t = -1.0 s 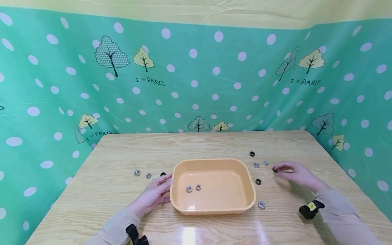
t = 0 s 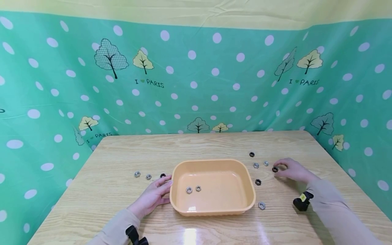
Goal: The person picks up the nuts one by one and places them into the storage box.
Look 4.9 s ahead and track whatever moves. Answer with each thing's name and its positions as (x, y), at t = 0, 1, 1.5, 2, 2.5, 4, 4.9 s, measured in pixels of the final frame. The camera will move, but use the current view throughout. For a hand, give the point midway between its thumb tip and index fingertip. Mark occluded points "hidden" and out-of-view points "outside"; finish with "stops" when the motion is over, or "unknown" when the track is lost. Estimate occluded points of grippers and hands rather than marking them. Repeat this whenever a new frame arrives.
black hex nut: (275, 170) (275, 169) (275, 169) (275, 168) (276, 168) (259, 162) (245, 160)
right hand: (273, 172) (274, 172) (275, 172) (275, 171) (276, 171) (258, 163) (244, 163)

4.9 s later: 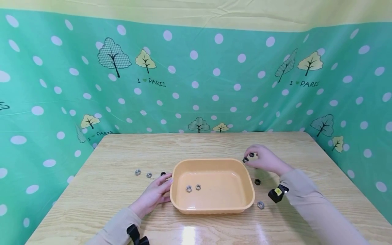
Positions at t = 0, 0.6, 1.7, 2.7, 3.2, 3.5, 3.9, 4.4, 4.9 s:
black hex nut: (245, 160) (236, 161) (217, 160) (205, 175) (205, 182) stops
right hand: (243, 162) (235, 163) (214, 163) (203, 178) (203, 185) (203, 187) stops

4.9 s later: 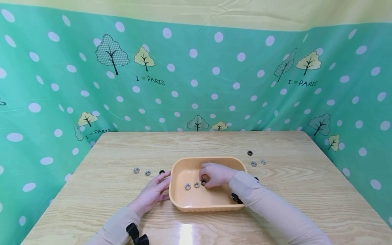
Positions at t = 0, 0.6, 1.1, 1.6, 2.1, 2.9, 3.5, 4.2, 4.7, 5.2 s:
right hand: (201, 186) (201, 185) (200, 178) (203, 172) (214, 166) (242, 169) (257, 167) (263, 163) stops

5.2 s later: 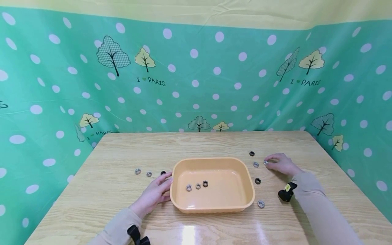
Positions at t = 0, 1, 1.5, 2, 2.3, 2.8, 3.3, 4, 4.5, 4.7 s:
small silver hex nut: (266, 163) (267, 162) (268, 162) (269, 160) (268, 159) (265, 157) (263, 157) (258, 158) (254, 160) (251, 160)
right hand: (264, 164) (265, 164) (266, 163) (267, 161) (266, 160) (264, 159) (261, 157) (256, 159) (253, 162) (250, 162)

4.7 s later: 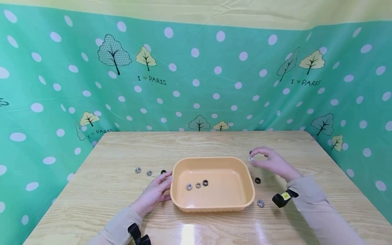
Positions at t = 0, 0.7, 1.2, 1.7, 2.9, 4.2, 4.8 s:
small silver hex nut: (251, 159) (238, 158) (231, 158) (226, 156) (213, 158) (207, 186) (208, 189)
right hand: (250, 161) (236, 160) (229, 160) (224, 157) (210, 162) (206, 190) (207, 193)

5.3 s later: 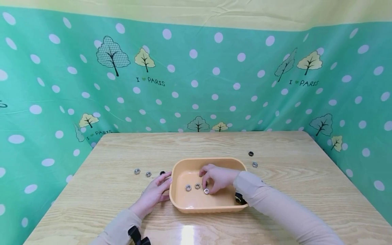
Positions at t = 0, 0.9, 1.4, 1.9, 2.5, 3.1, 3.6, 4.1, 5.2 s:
right hand: (205, 195) (203, 189) (202, 180) (201, 175) (213, 169) (231, 163) (242, 165) (252, 177) (254, 184)

